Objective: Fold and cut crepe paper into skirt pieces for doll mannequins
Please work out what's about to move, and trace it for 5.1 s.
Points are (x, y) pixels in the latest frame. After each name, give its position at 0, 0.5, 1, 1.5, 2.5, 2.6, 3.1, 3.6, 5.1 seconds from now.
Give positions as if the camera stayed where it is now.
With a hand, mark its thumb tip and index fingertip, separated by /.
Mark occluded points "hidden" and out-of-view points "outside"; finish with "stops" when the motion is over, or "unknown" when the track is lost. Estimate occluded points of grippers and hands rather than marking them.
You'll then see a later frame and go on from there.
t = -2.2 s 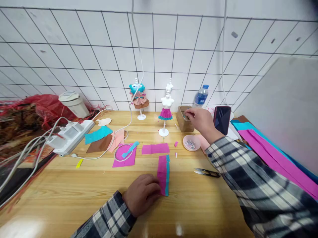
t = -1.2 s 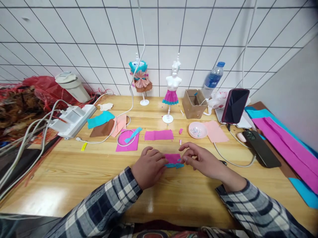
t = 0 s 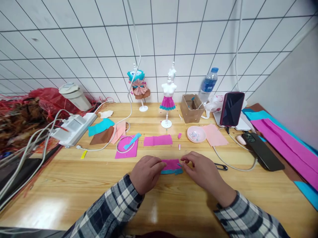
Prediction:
magenta crepe paper strip with blue trim: (169, 166) (165, 166) (165, 168) (165, 166) (162, 166) (162, 166) (161, 165) (161, 166) (168, 170)
left hand: (161, 169)/(166, 166) (165, 177)/(170, 174) (172, 175)/(171, 174) (171, 172)/(169, 175) (169, 181)/(171, 177) (169, 181)/(171, 178) (169, 181)/(173, 172) (170, 179)/(172, 174) (166, 174)/(171, 164)
right hand: (183, 164)/(181, 164) (185, 165)/(184, 167) (175, 179)/(177, 182) (172, 173)/(171, 173) (177, 170)/(179, 173) (177, 170)/(178, 174) (177, 169)/(178, 173) (177, 169)/(179, 171) (180, 168)/(175, 167)

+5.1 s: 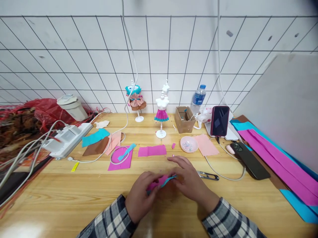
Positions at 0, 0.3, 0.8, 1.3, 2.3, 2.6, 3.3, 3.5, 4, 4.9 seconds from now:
magenta crepe paper strip with blue trim: (161, 182) (165, 178) (166, 176) (164, 177) (165, 165) (161, 168) (157, 171) (157, 172) (157, 173) (146, 160)
black-handled thread snips: (207, 176) (207, 176) (207, 176) (207, 176) (206, 175) (191, 168) (162, 164) (162, 164) (161, 164) (191, 173)
left hand: (159, 186)/(164, 175) (163, 184)/(167, 178) (161, 175)/(162, 175) (166, 174)/(165, 174) (164, 162)/(163, 160) (159, 164)/(159, 161) (158, 165)/(158, 165) (158, 165)/(157, 165) (158, 166)/(158, 166) (148, 160)/(145, 154)
right hand: (174, 179)/(169, 178) (173, 180)/(166, 179) (172, 180)/(176, 171) (169, 181)/(165, 180) (212, 179)/(209, 177) (199, 176)/(194, 170) (165, 164)/(165, 175) (163, 165)/(165, 176) (162, 166)/(163, 176) (192, 177)/(193, 171)

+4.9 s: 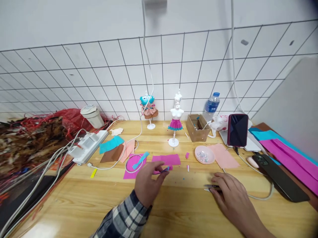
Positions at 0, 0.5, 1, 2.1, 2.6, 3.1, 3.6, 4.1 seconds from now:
magenta crepe paper strip with blue trim: (163, 170) (167, 175) (166, 178) (158, 188) (166, 187) (167, 184) stops
black-handled thread snips: (214, 188) (222, 188) stops
left hand: (165, 170)/(162, 164) (161, 190)/(164, 179) (162, 194)/(163, 186) (158, 204)/(162, 198) (163, 205)/(168, 198) (170, 205)/(172, 207) (169, 203)/(170, 202) (169, 203)/(168, 201)
right hand: (211, 191)/(212, 184) (176, 192)/(178, 175) (179, 180)/(175, 177) (196, 179)/(186, 172) (176, 208)/(174, 203) (179, 203)/(177, 201) (178, 201)/(179, 203) (177, 199)/(180, 201)

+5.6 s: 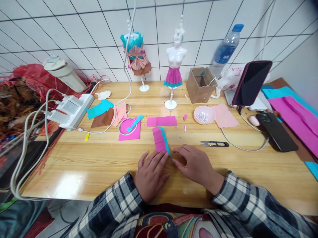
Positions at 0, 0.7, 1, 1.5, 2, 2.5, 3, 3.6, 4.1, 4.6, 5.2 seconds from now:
black-handled thread snips: (215, 143) (215, 143) (215, 143) (215, 143) (215, 143) (215, 143) (206, 144) (179, 138) (174, 143) stops
left hand: (168, 173)/(169, 155) (164, 161)/(166, 161) (165, 161)/(165, 161) (164, 158)/(164, 158) (168, 163)/(165, 150) (170, 153)/(167, 153) (172, 137)/(169, 141) (166, 135)/(166, 136) (171, 142)/(168, 145) (173, 144)/(169, 147) (172, 144)/(171, 146)
right hand: (175, 159)/(173, 152) (172, 160)/(170, 161) (171, 158)/(171, 159) (170, 156)/(170, 158) (170, 156)/(169, 158) (176, 147)/(173, 141) (207, 144)/(205, 145) (180, 138)/(175, 145) (177, 142)/(175, 152) (175, 142)/(177, 154) (176, 143)/(177, 155)

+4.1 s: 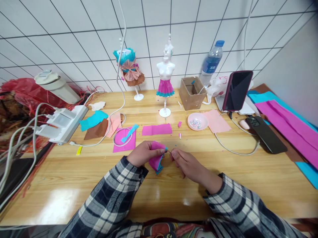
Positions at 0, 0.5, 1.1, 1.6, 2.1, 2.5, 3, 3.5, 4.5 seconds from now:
left hand: (167, 152)/(164, 155) (168, 154)/(166, 157) (168, 153)/(167, 155) (168, 154)/(167, 156) (167, 151)/(162, 156) (166, 150)/(163, 154) (167, 156)/(169, 156) (168, 159)/(170, 157) (167, 157)/(172, 156)

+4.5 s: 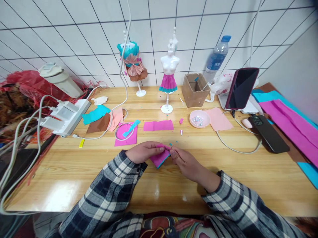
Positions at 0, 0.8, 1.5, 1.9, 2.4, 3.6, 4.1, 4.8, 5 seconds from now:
magenta crepe paper strip with blue trim: (160, 155) (160, 158) (160, 160) (159, 160) (159, 161) (149, 143) (151, 152) stops
black-handled thread snips: (170, 148) (168, 150) hidden hidden hidden (218, 153) (229, 145) stops
small magenta paper scrap: (181, 121) (181, 121) (181, 121) (181, 121) (181, 121) (181, 121) (181, 121) (177, 130) (175, 133)
left hand: (168, 151)/(173, 151) (167, 152)/(171, 154) (168, 155)/(170, 160) (168, 154)/(167, 162) (166, 155)/(170, 159) (153, 156)/(163, 152) (145, 161)/(155, 157) (149, 162)/(153, 159) (149, 161)/(153, 159)
right hand: (170, 151)/(172, 160) (169, 152)/(171, 161) (167, 154)/(167, 162) (167, 156)/(166, 164) (167, 156)/(166, 163) (206, 155)/(204, 157) (199, 160)/(193, 150) (183, 131)/(176, 123) (172, 144)/(170, 135)

